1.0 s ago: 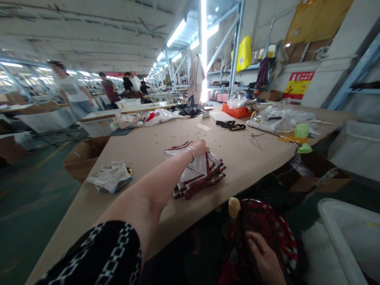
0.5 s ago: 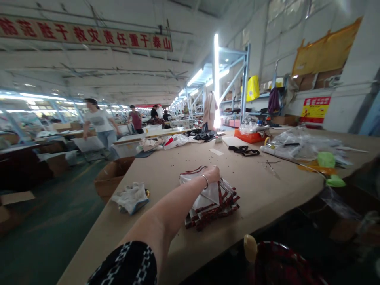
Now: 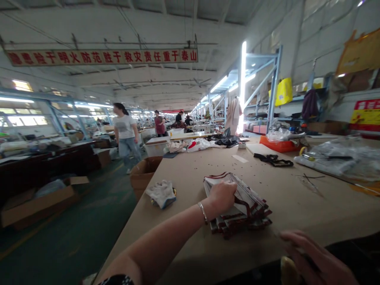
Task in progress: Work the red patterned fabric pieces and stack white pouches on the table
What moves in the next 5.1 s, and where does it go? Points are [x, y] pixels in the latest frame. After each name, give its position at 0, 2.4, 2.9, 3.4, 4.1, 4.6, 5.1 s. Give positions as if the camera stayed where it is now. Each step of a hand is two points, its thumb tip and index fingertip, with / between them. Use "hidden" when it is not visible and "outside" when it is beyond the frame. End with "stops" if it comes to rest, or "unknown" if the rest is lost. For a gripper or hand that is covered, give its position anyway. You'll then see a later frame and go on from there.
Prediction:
red patterned fabric pouch: [229, 194] outside [290, 245] [277, 262] [342, 232] outside outside
left hand: [231, 194]/[234, 195] [274, 278]/outside [283, 254]/[280, 243] [277, 279]/[274, 270] [241, 214]/[239, 212] [227, 215]/[230, 213] [227, 204]/[228, 208]

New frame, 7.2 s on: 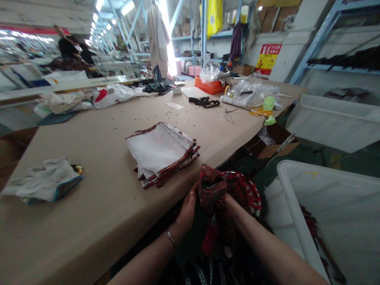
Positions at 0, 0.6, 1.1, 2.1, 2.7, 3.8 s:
red patterned fabric pouch: [213, 188] [197, 193] [266, 133] [229, 227] stops
red patterned fabric pouch: [159, 148] [159, 148] [159, 148] [158, 149] [156, 147] [152, 153]
left hand: [196, 192]/[201, 185] [191, 202]/[191, 200] [175, 186]/[176, 181] [162, 174]/[162, 174] [154, 170]/[160, 173] [130, 184]/[132, 185]
right hand: [210, 191]/[211, 198] [218, 196]/[216, 195] [268, 145]/[257, 141] [205, 182]/[198, 179] [168, 162]/[165, 162] [171, 157]/[168, 162]

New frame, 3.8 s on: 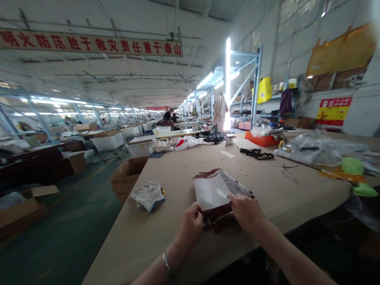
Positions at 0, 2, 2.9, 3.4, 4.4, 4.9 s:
red patterned fabric pouch: [217, 192] [283, 262] [263, 261] [262, 243] [268, 220] outside
left hand: [201, 215]/[202, 216] [266, 262]/[261, 244] [255, 259]/[251, 260] [261, 254]/[255, 242] [257, 229]/[253, 218] [227, 222]/[227, 219]

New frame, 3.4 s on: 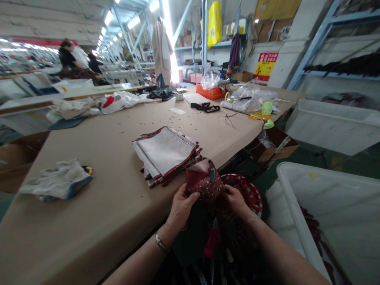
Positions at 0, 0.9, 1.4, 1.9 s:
red patterned fabric pouch: [204, 180] [203, 163] [234, 205] hidden
left hand: [199, 190]/[197, 183] [190, 175]/[186, 166] [170, 177]/[170, 174] [164, 174]/[168, 175]
right hand: [219, 192]/[217, 192] [215, 166]/[211, 162] [242, 195]/[243, 196] [204, 170]/[199, 164]

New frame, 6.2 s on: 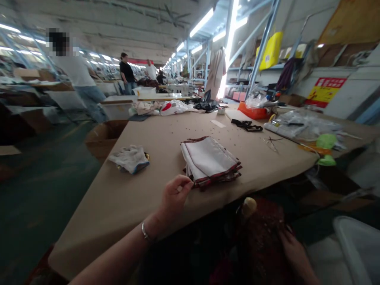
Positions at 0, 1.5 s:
red patterned fabric pouch: [209, 158] [200, 158]
left hand: [192, 182]/[192, 185] [208, 180]/[208, 180]
right hand: [280, 231]/[276, 231] [214, 182]/[205, 169]

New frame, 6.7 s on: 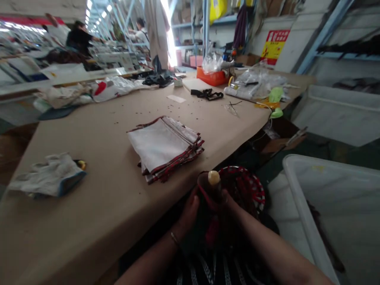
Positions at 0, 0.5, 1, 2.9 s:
red patterned fabric pouch: [211, 194] [210, 181] [209, 159] hidden

